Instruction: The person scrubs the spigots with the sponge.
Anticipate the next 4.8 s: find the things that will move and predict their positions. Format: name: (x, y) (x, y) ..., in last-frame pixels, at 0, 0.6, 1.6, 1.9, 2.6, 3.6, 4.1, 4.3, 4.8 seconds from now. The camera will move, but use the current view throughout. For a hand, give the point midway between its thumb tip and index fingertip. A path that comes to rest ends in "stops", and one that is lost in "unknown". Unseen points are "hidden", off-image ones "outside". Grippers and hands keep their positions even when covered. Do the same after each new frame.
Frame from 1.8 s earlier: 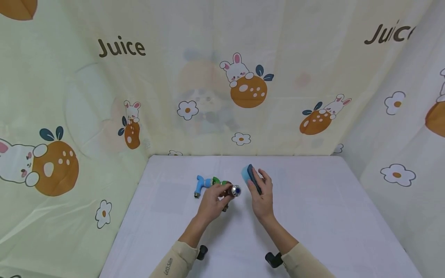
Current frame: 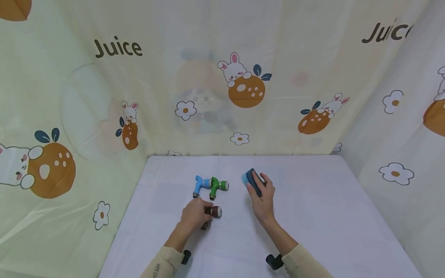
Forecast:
blue sponge with dark scouring pad: (252, 181) (249, 182) (249, 186) (250, 185) (252, 180) (241, 177) (246, 173) (248, 171) (251, 170)
green spigot: (218, 185) (220, 185) (226, 192) (227, 191) (230, 174) (229, 176) (234, 186) stops
left hand: (220, 208) (232, 184) (237, 189) (237, 186) (238, 172) (238, 175) (242, 181) stops
right hand: (257, 177) (254, 179) (252, 182) (254, 181) (257, 177) (248, 176) (250, 173) (251, 171) (252, 169)

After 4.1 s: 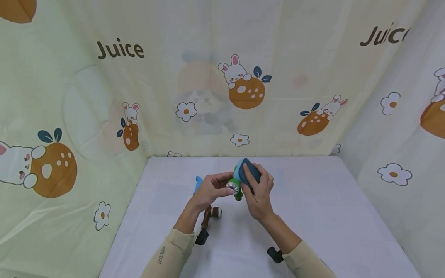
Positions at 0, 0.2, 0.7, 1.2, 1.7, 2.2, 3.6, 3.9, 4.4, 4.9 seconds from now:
blue sponge with dark scouring pad: (247, 173) (249, 171) (251, 171) (246, 176) (241, 181) (239, 181) (251, 175) (252, 175) (241, 178) (245, 173)
green spigot: (235, 185) (236, 187) (238, 187) (230, 179) (225, 175) (224, 174) (231, 179) (226, 176) (224, 173) (229, 180)
left hand: (243, 181) (244, 184) (245, 183) (236, 177) (233, 176) (234, 177) (236, 180) (230, 174) (230, 174) (236, 179)
right hand: (250, 173) (251, 172) (253, 169) (252, 174) (248, 181) (245, 181) (257, 172) (257, 173) (247, 179) (249, 173)

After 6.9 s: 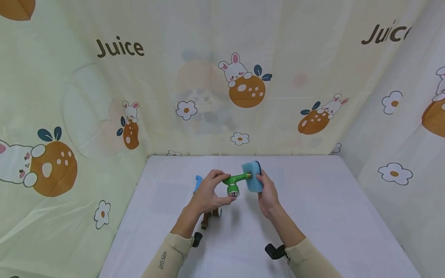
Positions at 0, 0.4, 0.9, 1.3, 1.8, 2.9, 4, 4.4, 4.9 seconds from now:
blue sponge with dark scouring pad: (253, 177) (251, 174) (251, 174) (239, 181) (241, 182) (247, 181) (250, 172) (246, 177) (248, 180)
green spigot: (234, 183) (233, 182) (231, 175) (231, 171) (229, 178) (231, 183) (234, 184) (236, 186) (232, 180)
left hand: (240, 185) (241, 184) (238, 178) (238, 175) (239, 181) (238, 183) (242, 187) (244, 190) (238, 178)
right hand: (263, 170) (261, 167) (260, 168) (248, 183) (246, 184) (250, 183) (253, 173) stops

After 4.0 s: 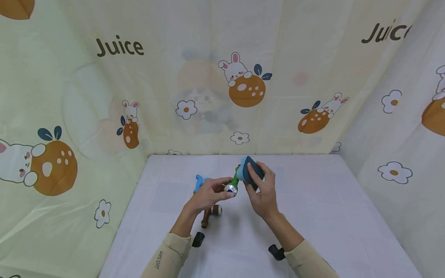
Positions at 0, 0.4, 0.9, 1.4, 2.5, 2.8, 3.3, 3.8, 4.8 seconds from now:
blue sponge with dark scouring pad: (250, 171) (246, 176) (248, 179) (241, 184) (239, 182) (243, 181) (245, 183) (248, 182) (239, 185)
green spigot: (234, 183) (236, 185) (233, 179) (231, 181) (231, 185) (232, 184) (233, 185) (232, 183) (226, 173)
left hand: (242, 186) (244, 189) (238, 177) (239, 177) (239, 183) (238, 182) (238, 184) (236, 182) (235, 180)
right hand: (253, 173) (252, 173) (255, 172) (247, 176) (245, 175) (247, 177) (249, 179) (255, 177) (243, 185)

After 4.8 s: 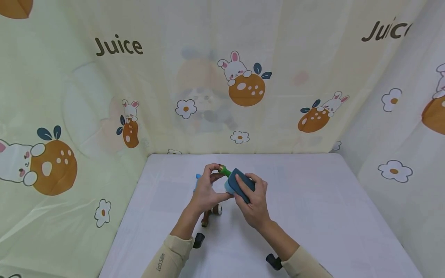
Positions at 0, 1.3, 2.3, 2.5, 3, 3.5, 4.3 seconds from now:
blue sponge with dark scouring pad: (239, 185) (242, 175) (245, 183) (238, 185) (239, 184) (239, 183) (241, 175)
green spigot: (225, 172) (236, 185) (225, 172) (225, 171) (224, 177) (222, 179) (226, 187)
left hand: (235, 179) (242, 184) (227, 170) (229, 172) (236, 179) (235, 182) (238, 188)
right hand: (243, 184) (248, 169) (251, 181) (246, 185) (247, 184) (244, 183) (243, 179)

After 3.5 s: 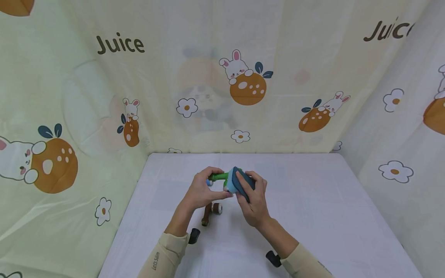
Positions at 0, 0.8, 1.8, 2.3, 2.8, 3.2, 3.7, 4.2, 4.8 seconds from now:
blue sponge with dark scouring pad: (240, 182) (242, 175) (248, 177) (236, 186) (235, 183) (237, 178) (242, 172) (243, 177) (236, 188)
green spigot: (222, 178) (227, 187) (224, 179) (223, 179) (225, 181) (229, 190) (234, 191) (229, 184) (223, 179)
right hand: (245, 183) (244, 178) (256, 170) (245, 184) (244, 184) (245, 180) (248, 174) (250, 176) (244, 187)

